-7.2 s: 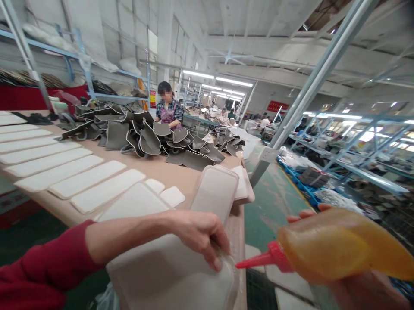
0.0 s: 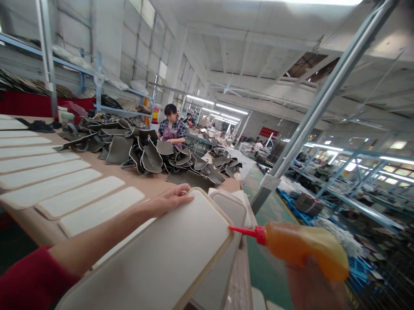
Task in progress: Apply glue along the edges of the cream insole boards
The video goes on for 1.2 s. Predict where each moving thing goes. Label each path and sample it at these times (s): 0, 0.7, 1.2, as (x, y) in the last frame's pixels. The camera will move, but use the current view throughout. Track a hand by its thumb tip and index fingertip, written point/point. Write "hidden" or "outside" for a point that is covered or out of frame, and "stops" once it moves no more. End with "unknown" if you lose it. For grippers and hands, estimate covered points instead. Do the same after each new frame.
amber glue bottle with red nozzle: (299, 246) (286, 266) (294, 267)
cream insole board: (155, 260) (180, 284) (197, 285)
left hand: (194, 197)/(192, 196) (174, 233)/(170, 238) (184, 293)/(184, 275)
right hand: (307, 251)/(307, 231) (297, 270)/(287, 253) (305, 268)/(296, 252)

